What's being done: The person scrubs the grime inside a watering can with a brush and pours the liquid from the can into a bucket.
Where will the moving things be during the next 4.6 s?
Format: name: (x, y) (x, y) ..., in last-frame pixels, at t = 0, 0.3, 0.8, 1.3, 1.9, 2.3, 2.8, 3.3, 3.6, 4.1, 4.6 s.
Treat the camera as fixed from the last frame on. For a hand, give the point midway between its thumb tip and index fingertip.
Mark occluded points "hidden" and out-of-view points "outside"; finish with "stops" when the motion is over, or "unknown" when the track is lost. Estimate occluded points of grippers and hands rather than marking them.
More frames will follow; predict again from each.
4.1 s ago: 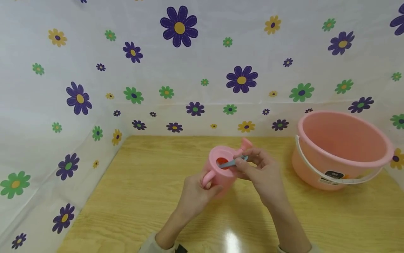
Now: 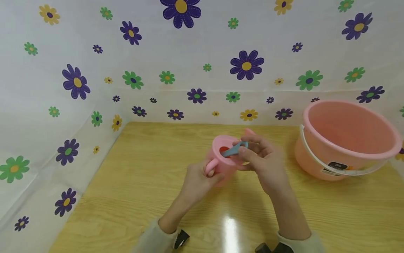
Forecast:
right hand: (232, 142) (241, 138) (235, 143) (235, 142) (234, 144) (233, 145) (223, 151) (226, 155) (225, 151) (225, 146) (228, 146)

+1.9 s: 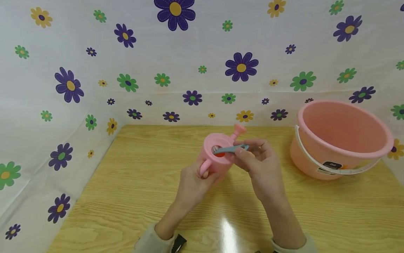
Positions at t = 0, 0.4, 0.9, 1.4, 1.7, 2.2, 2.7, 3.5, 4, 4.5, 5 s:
right hand: (230, 145) (229, 146) (219, 152) (222, 156) (221, 152) (221, 147) (224, 147) (221, 148) (222, 148) (227, 147) (225, 148)

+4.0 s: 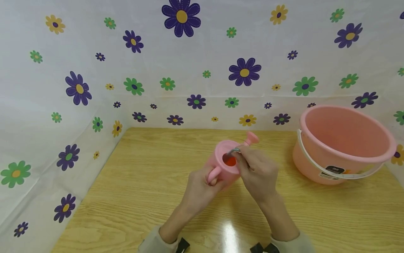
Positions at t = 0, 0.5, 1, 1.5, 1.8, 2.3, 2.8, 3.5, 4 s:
right hand: (226, 150) (231, 149) (229, 150) (227, 150) (233, 150) (229, 151) (233, 154) (235, 151) (231, 154)

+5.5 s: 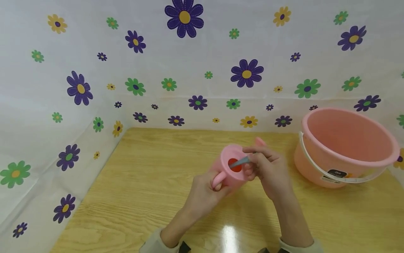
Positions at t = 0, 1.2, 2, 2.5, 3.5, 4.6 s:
small blue brush: (241, 162) (240, 158) (238, 159) (242, 156) (241, 156) (232, 163)
right hand: (237, 151) (239, 146) (235, 150) (241, 147) (241, 145) (227, 155)

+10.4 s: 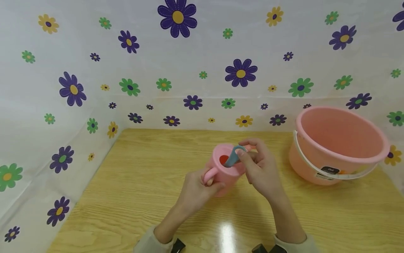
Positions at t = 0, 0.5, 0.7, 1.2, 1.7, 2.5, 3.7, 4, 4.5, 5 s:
right hand: (233, 146) (228, 149) (224, 152) (223, 155) (224, 156) (230, 149) (224, 157) (226, 156) (223, 154) (232, 145)

